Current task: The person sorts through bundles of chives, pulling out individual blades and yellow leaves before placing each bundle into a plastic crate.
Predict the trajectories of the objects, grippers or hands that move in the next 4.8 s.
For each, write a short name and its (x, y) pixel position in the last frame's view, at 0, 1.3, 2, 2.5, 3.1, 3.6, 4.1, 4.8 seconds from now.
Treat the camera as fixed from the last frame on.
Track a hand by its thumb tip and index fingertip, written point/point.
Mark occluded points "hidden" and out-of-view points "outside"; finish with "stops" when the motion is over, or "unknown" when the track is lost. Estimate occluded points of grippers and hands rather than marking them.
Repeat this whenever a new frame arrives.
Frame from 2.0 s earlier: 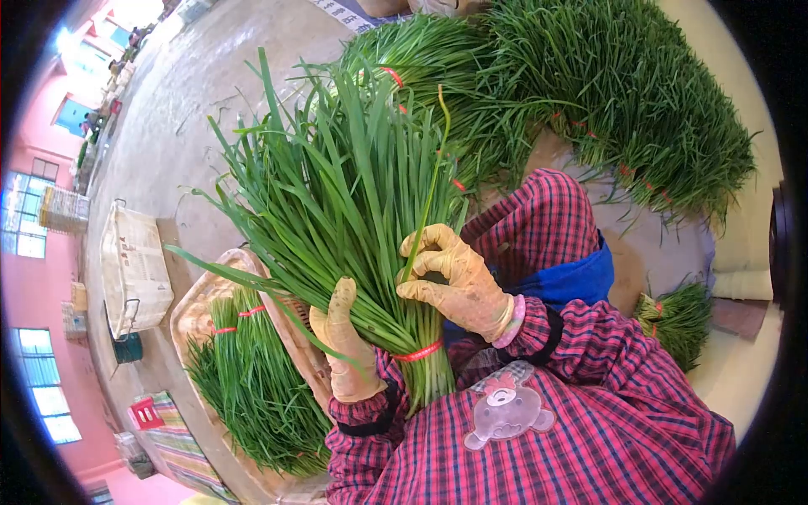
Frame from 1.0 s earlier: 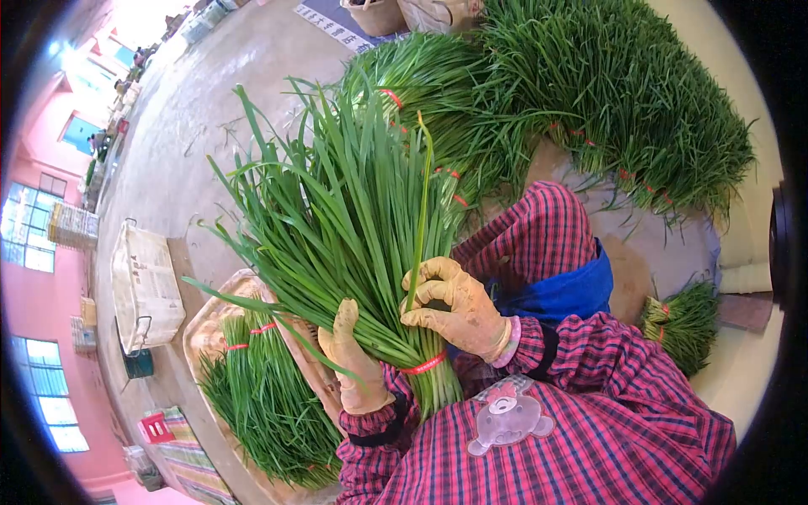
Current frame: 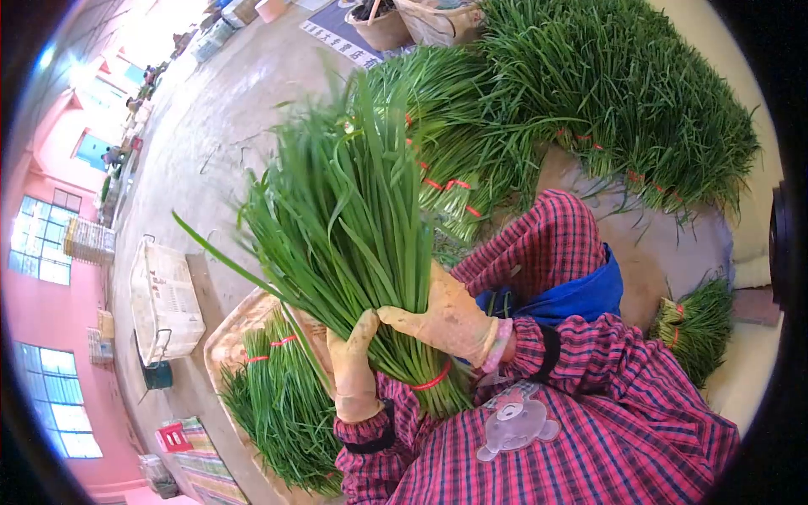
chive bundle with red band: (360, 246) (366, 249) (412, 233) (389, 225) (409, 228) (408, 228) (410, 215) (441, 195)
left hand: (374, 317)/(330, 291) (345, 317)/(324, 294) (377, 304)/(400, 290) (369, 288)/(365, 269) (387, 288)/(379, 270) (406, 294)/(393, 274) (395, 287)/(377, 260) (316, 298)/(305, 253)
right hand: (384, 313)/(393, 253) (425, 292)/(435, 237) (447, 280)/(433, 287) (452, 249)/(438, 241) (454, 261)/(448, 238) (450, 252)/(437, 248) (466, 260)/(445, 260) (505, 228)/(477, 211)

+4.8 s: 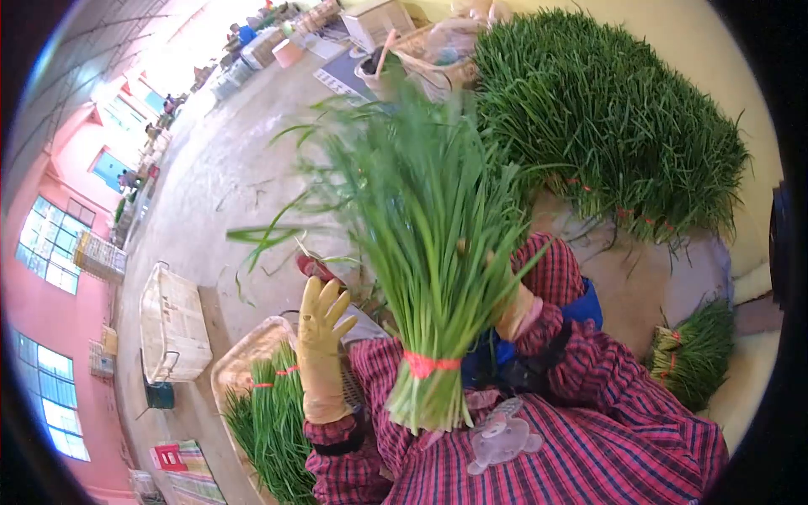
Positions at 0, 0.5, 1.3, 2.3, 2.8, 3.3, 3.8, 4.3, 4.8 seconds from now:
chive bundle with red band: (427, 240) (403, 275) (401, 299) (144, 480) (330, 458) (330, 448) (306, 467) (179, 474) (244, 437)
left hand: (321, 316)/(315, 283) (406, 341)/(354, 300) (443, 333)/(379, 266) (119, 468)/(107, 445) (357, 432)/(321, 396) (365, 427)/(322, 393) (335, 454)/(295, 409) (190, 445)/(160, 423) (247, 401)/(232, 399)
right hand: (481, 265)/(458, 252) (415, 307)/(402, 271) (422, 351)/(424, 237) (344, 338)/(319, 305) (325, 393)/(307, 380) (336, 387)/(325, 371) (335, 363)/(329, 356) (351, 345)/(350, 346) (356, 341)/(356, 339)

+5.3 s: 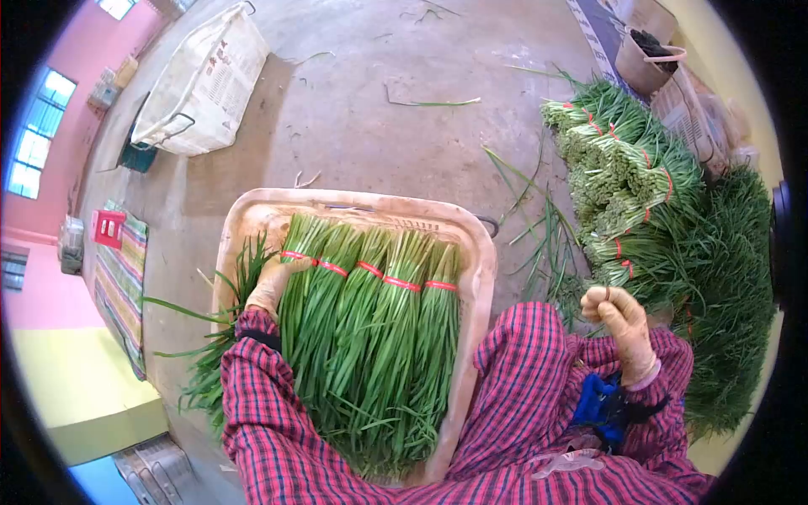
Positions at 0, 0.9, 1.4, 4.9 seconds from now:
chive bundle with red band: (271, 309) (264, 321) (269, 315) (521, 436)
left hand: (311, 261)/(309, 255) (299, 313)/(254, 290) (297, 310)/(259, 290) (636, 397)/(633, 374)
right hand: (602, 306)/(591, 295) (360, 287)/(356, 286) (369, 311)/(362, 308) (690, 373)/(671, 362)

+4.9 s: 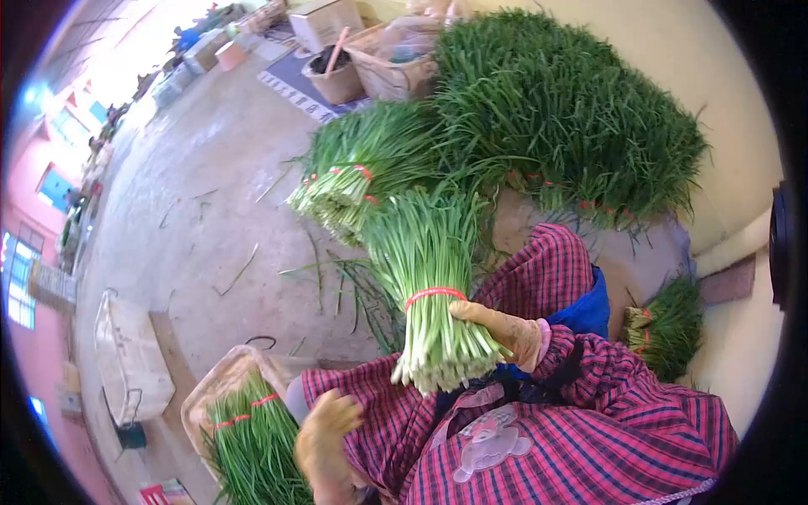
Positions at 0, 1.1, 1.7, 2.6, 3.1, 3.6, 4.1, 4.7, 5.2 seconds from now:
chive bundle with red band: (432, 268) (369, 275) (377, 281) (364, 293) (388, 270) (391, 265) (372, 280) (369, 285) (361, 288)
left hand: (331, 408)/(348, 382) (350, 348)/(340, 323) (369, 336)/(346, 317) (355, 326)/(334, 313) (344, 368)/(308, 341) (402, 337)/(384, 307) (389, 339)/(371, 312) (394, 338)/(370, 316) (389, 333)/(363, 314)
right hand: (451, 307)/(421, 320) (422, 300)/(406, 283) (419, 291)/(412, 274) (410, 306)/(403, 282) (430, 306)/(409, 287) (430, 314)/(410, 295) (431, 302)/(422, 267) (424, 299)/(415, 281) (399, 301)/(404, 288)

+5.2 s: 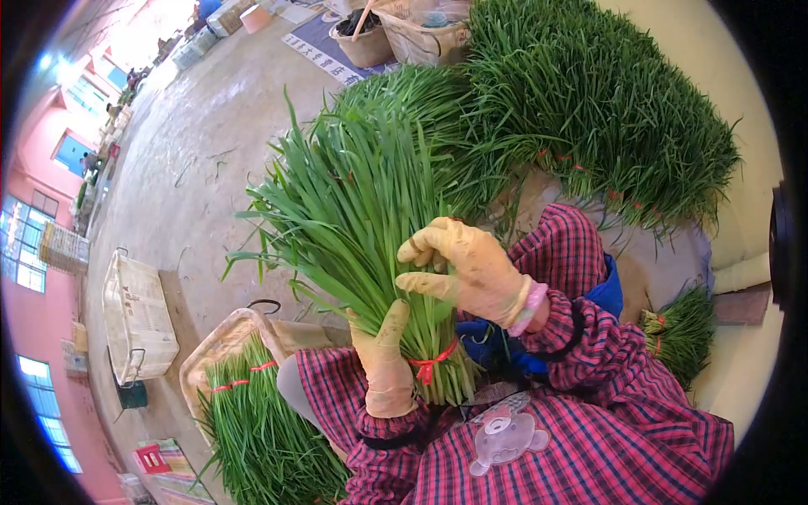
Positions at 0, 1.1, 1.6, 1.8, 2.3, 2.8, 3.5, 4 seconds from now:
chive bundle with red band: (372, 252) (379, 253) (381, 253) (382, 255) (400, 269) (397, 289) (411, 281) (387, 271)
single green chive blade: hidden (539, 248) (426, 319) (531, 310) (572, 234) (552, 200) hidden hidden
left hand: (399, 304)/(372, 281) (399, 300)/(365, 281) (403, 301)/(366, 278) (398, 300)/(364, 279) (408, 317)/(376, 288) (393, 347)/(356, 314) (380, 344)/(336, 309) (379, 331)/(338, 304)
right hand: (413, 270)/(419, 256) (427, 256)/(433, 265) (418, 282)/(428, 269) (429, 267)/(434, 273) (461, 250)/(455, 258) (510, 210)/(497, 207) (467, 287)/(448, 243) (433, 269)/(423, 245)

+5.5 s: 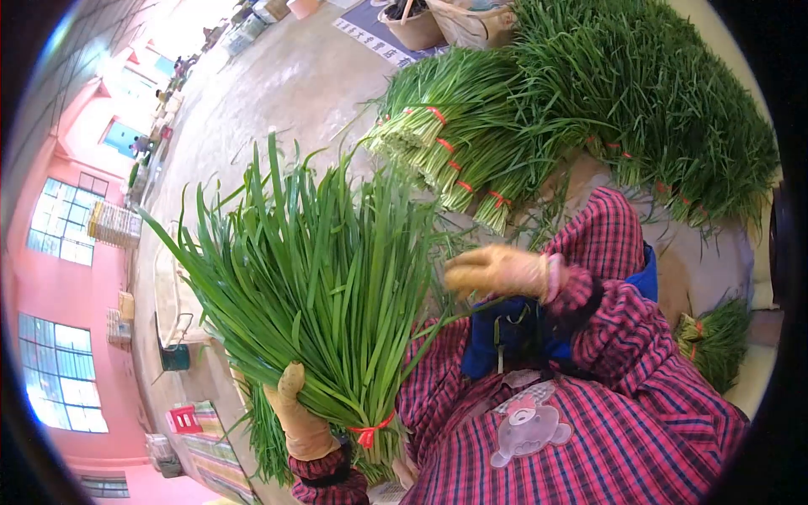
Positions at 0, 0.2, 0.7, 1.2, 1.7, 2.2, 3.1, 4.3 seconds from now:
chive bundle with red band: (328, 309) (337, 312) (360, 319) (365, 319) (367, 316) (396, 314) (376, 313) (391, 315)
left hand: (296, 368)/(282, 334) (312, 370)/(291, 341) (323, 335)/(313, 320) (322, 336)/(314, 323) (341, 343)/(324, 323) (368, 325)/(348, 298) (374, 346)/(350, 311) (332, 349)/(316, 323)
right hand: (453, 272)/(449, 268) (390, 302)/(376, 295) (422, 316)/(413, 308) (423, 317)/(411, 310) (425, 322)/(414, 316) (421, 322)/(413, 316) (393, 315)/(389, 302) (410, 309)/(408, 300)

